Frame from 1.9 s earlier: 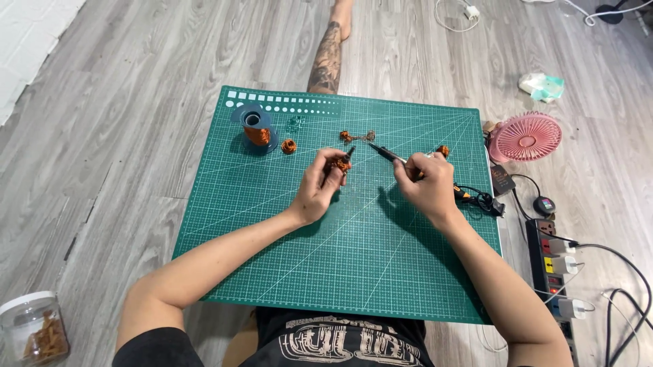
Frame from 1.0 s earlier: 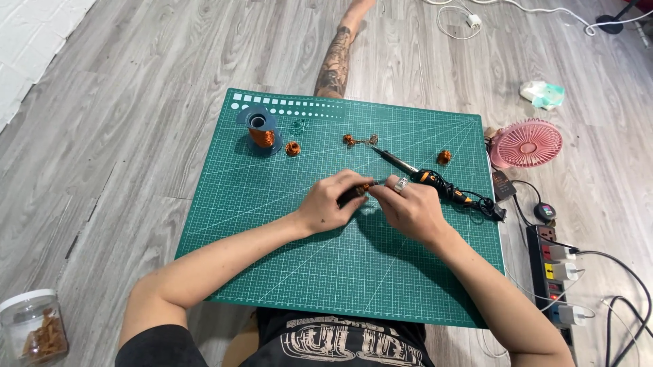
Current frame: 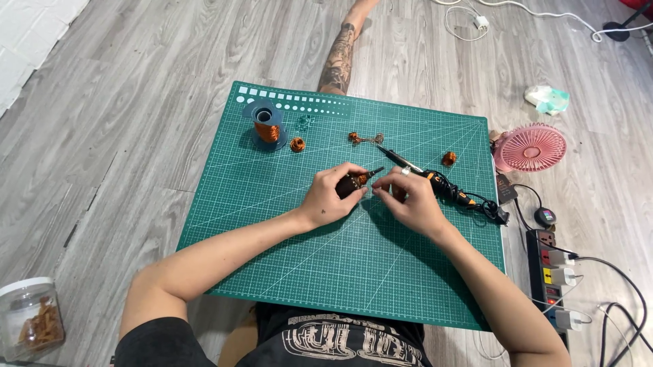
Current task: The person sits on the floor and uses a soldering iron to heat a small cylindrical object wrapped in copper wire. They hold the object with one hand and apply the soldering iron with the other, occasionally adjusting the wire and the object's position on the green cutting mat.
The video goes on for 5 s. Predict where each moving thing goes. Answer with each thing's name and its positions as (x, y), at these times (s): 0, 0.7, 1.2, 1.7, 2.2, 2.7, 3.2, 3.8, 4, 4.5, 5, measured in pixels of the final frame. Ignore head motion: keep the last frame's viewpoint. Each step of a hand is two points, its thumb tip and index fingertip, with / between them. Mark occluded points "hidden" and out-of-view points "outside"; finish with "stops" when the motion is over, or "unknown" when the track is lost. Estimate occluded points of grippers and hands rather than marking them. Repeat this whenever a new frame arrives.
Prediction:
dark cylindrical motor rotor wound with copper wire: (349, 185) (352, 205) (351, 191) (349, 189) (352, 204) (353, 210) (347, 193) (350, 190) (354, 194) (363, 196) (362, 195)
left hand: (365, 190)/(366, 173) (374, 208)/(373, 201) (372, 196)/(371, 184) (371, 190)/(365, 183) (371, 208)/(368, 202) (369, 216)/(369, 207) (366, 199)/(368, 188) (363, 192)/(368, 183) (367, 200)/(369, 189) (365, 204)/(379, 182) (372, 198)/(382, 180)
right hand: (376, 193)/(375, 190) (381, 196)/(380, 195) (379, 195)/(378, 191) (378, 192)/(374, 191) (376, 203)/(373, 206) (378, 206)/(377, 202) (377, 193)/(378, 185) (376, 189)/(373, 182) (376, 194)/(373, 186) (380, 193)/(379, 189) (382, 191)/(381, 187)

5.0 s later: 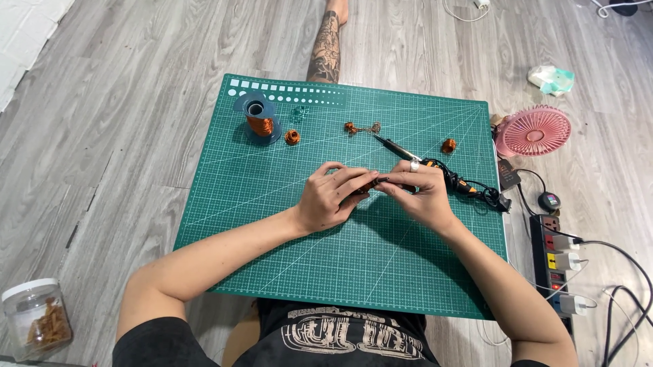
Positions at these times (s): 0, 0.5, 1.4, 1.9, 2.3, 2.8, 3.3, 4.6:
dark cylindrical motor rotor wound with copper wire: (358, 189) (361, 193) (372, 218) (371, 220) (369, 223) (370, 222) (370, 222) (370, 229)
left hand: (369, 191)/(379, 173) (367, 193)/(376, 184) (386, 235)/(392, 240) (381, 249)/(390, 246) (380, 250)/(386, 249) (379, 247)/(387, 246) (378, 249)/(385, 246) (376, 260)/(382, 257)
right hand: (379, 184)/(377, 180) (375, 191)/(378, 190) (371, 185)/(364, 184) (362, 192)/(356, 182) (388, 159)/(388, 154) (418, 157)/(384, 179) (400, 163)/(380, 164) (396, 170)/(379, 175)

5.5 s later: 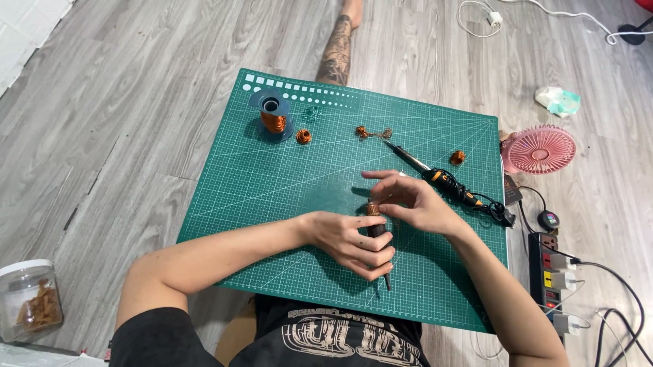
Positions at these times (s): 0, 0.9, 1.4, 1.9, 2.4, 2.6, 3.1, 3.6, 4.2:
dark cylindrical motor rotor wound with copper wire: (377, 232) (382, 239) (379, 228) (379, 227) (381, 221) (381, 220) (374, 180) (358, 170) (364, 178)
left hand: (384, 266)/(389, 261) (384, 270)/(387, 270) (388, 242)/(394, 258) (391, 241)/(398, 253) (394, 234)/(401, 239) (395, 232)/(402, 236) (380, 187)/(393, 173) (362, 164)/(365, 144) (372, 174)/(379, 149)
right hand: (381, 208)/(370, 194) (385, 192)/(382, 192) (415, 162)/(407, 162) (451, 145)/(443, 141) (491, 135)/(479, 133) (494, 142)/(488, 131) (528, 158)/(502, 130) (452, 151)/(456, 152) (412, 173)/(407, 159)

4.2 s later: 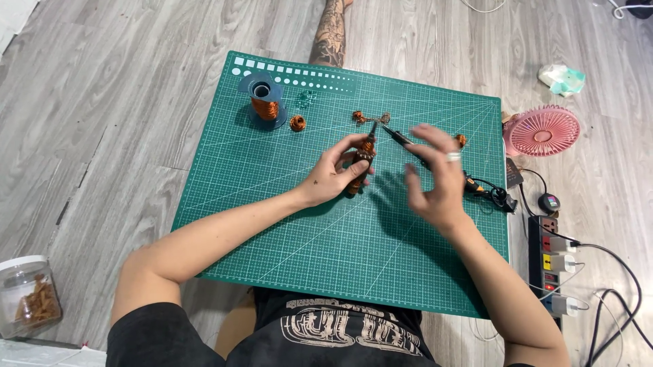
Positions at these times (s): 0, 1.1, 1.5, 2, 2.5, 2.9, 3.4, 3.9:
dark cylindrical motor rotor wound with copper wire: (360, 165) (363, 187) (364, 191) (361, 189) (359, 185) (362, 195) (352, 173) (360, 191)
left hand: (369, 160)/(375, 135) (377, 196)/(381, 172) (379, 195)/(385, 182) (374, 192)/(380, 179) (376, 188)/(382, 174) (376, 199)/(382, 186) (369, 171)/(373, 157) (378, 195)/(383, 178)
right hand: (410, 159)/(404, 144) (389, 167)/(392, 166) (390, 170)/(393, 166) (388, 178)/(386, 179) (393, 178)/(390, 174) (393, 174)/(390, 177) (387, 182)/(383, 178) (391, 172)/(393, 172)

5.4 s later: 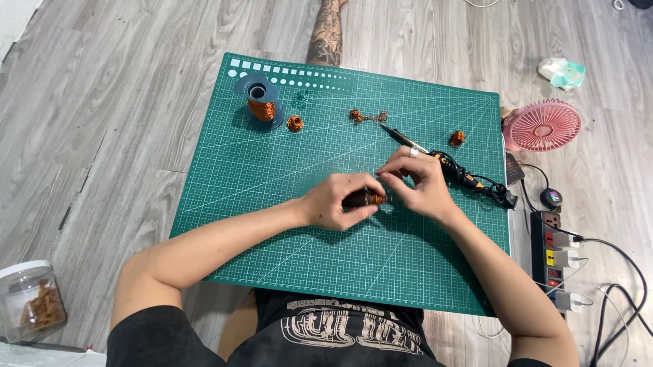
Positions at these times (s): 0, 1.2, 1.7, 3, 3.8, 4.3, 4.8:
dark cylindrical motor rotor wound with copper wire: (357, 199) (343, 163) (350, 179) (355, 178) (351, 182) (350, 181) (349, 177)
left hand: (375, 205)/(383, 194) (363, 159)/(357, 149) (372, 174)/(370, 174) (377, 185)/(375, 161) (365, 179)/(376, 166) (355, 174)/(368, 165) (359, 171)/(364, 165)

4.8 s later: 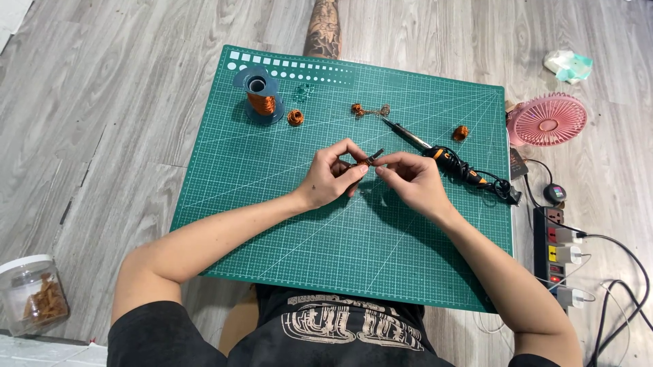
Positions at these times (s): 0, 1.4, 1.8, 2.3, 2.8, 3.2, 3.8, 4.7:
dark cylindrical motor rotor wound with copper wire: (350, 173) (347, 171) (348, 169) (351, 169) (356, 175) (359, 183) stops
left hand: (360, 167)/(366, 161) (363, 162)/(363, 162) (367, 159)/(370, 157) (362, 165)/(373, 152) (376, 176)/(378, 158) (365, 183)/(382, 166) (375, 185)/(384, 158) (380, 188)/(385, 168)
right hand: (379, 172)/(375, 165) (376, 177)/(369, 171) (377, 181)/(369, 171) (379, 177)/(373, 167) (375, 174)/(374, 163) (375, 175)/(378, 176) (379, 177)/(386, 168) (376, 186)/(384, 184)

